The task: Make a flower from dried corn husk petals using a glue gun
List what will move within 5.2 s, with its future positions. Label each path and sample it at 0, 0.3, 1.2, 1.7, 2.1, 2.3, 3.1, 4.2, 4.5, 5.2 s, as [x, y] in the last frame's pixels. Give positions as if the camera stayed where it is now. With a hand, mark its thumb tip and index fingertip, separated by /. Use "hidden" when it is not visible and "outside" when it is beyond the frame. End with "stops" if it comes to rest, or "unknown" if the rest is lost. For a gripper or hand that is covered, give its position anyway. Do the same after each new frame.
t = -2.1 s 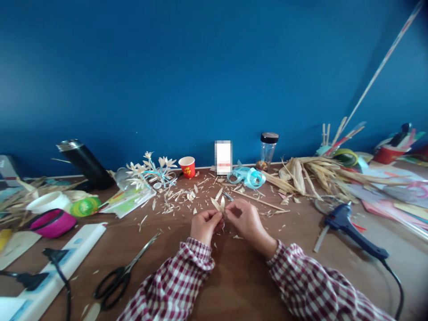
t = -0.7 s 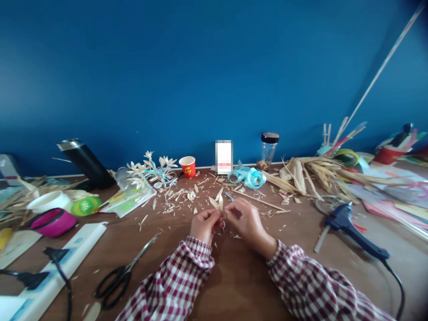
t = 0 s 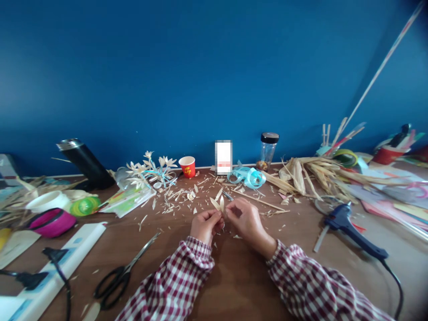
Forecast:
right hand: [230, 210]/[228, 214] [230, 211]/[228, 215] [228, 214]/[226, 218] [226, 215]/[224, 220] [226, 216]/[223, 220] [225, 216]/[224, 221] [225, 215]/[224, 223] [226, 206]/[225, 218] [226, 207]/[226, 214] [224, 211]/[223, 213]

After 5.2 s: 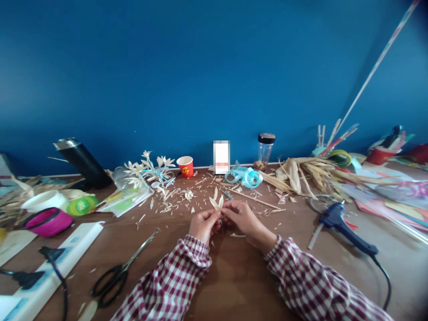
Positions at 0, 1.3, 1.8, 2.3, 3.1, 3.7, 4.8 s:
corn husk flower in progress: [217, 205] [221, 207] [222, 206] [221, 206] [218, 204] [212, 201] [189, 189]
left hand: [224, 210]/[221, 211] [225, 214]/[224, 220] [225, 214]/[225, 216] [224, 213]/[224, 218] [224, 212]/[222, 215] [219, 207]/[217, 210] [195, 196]/[194, 195]
right hand: [221, 210]/[220, 212] [221, 208]/[224, 214] [223, 206]/[226, 213] [222, 206]/[226, 214] [221, 207]/[221, 211] [269, 215]/[265, 217] [308, 247]/[300, 243]

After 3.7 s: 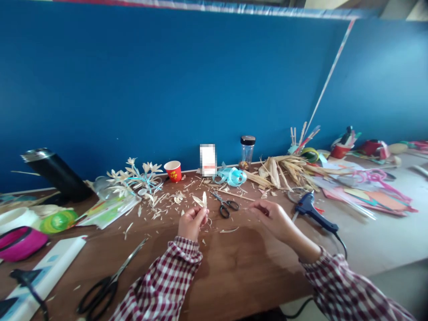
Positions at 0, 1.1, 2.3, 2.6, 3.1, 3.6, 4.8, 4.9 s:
corn husk flower in progress: [201, 202] [178, 192] [200, 199] stops
blue hot glue gun: [311, 210] [311, 210] [306, 191] [246, 190] [229, 206] stops
left hand: [207, 207]/[206, 210] [184, 199]/[183, 198] [204, 206]/[204, 209] stops
right hand: [252, 209]/[250, 211] [286, 232]/[280, 230] [303, 199]/[300, 204] [249, 197]/[245, 205] [233, 213]/[232, 224] [231, 214]/[230, 223] [231, 215]/[232, 225] [231, 215]/[233, 225]

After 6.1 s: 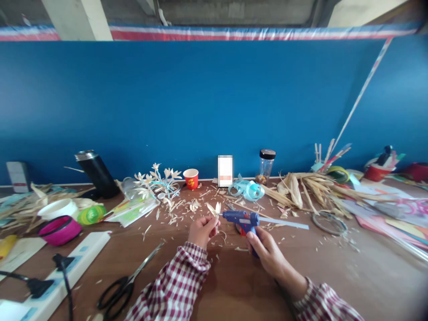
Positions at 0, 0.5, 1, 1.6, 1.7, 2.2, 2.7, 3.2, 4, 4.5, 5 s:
corn husk flower in progress: [215, 210] [215, 210] [215, 210] [214, 210] [214, 210] [215, 210] [215, 210] [215, 211] [216, 210] [228, 219] [227, 219]
blue hot glue gun: [245, 223] [245, 222] [245, 223] [245, 224] [245, 224] [245, 224] [244, 223] [265, 224] [344, 242] stops
left hand: [219, 216]/[218, 223] [220, 216]/[219, 224] [219, 217]/[218, 223] [219, 217]/[218, 224] [219, 217]/[218, 224] [219, 217]/[218, 223] [219, 217]/[218, 223] [220, 217]/[218, 221] [221, 218]/[219, 220] [232, 225]/[229, 230] [231, 225]/[229, 230]
right hand: [248, 232]/[249, 242] [249, 232]/[249, 243] [248, 232]/[248, 242] [250, 230]/[251, 245] [250, 230]/[251, 244] [250, 230]/[249, 243] [250, 230]/[249, 243] [270, 235]/[264, 230] [354, 255]/[352, 242] [239, 217]/[237, 225] [229, 223]/[229, 227]

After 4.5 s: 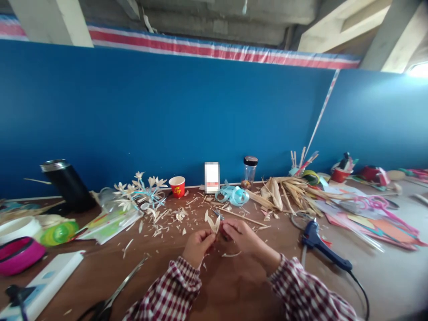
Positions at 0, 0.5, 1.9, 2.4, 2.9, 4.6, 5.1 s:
corn husk flower in progress: [215, 226] [213, 226] [204, 221] [183, 214] [188, 216] [185, 215] [200, 219]
single corn husk petal: [206, 216] [206, 216] [206, 216] [206, 216] [206, 216] [204, 215] [212, 227]
left hand: [218, 232]/[216, 237] [217, 232]/[216, 237] [209, 227]/[210, 233] [191, 217]/[191, 223] [195, 219]/[195, 224] [192, 222]/[192, 224] [206, 225]/[205, 232]
right hand: [225, 224]/[223, 232] [215, 230]/[215, 234] [215, 229]/[213, 223] unknown

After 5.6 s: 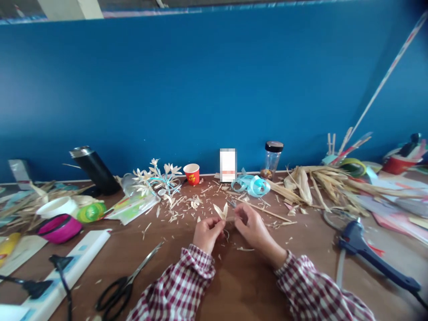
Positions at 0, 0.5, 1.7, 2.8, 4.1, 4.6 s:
right hand: [238, 220]/[236, 215] [236, 222]/[228, 211] [229, 215]/[232, 219] [228, 216]/[230, 223] stops

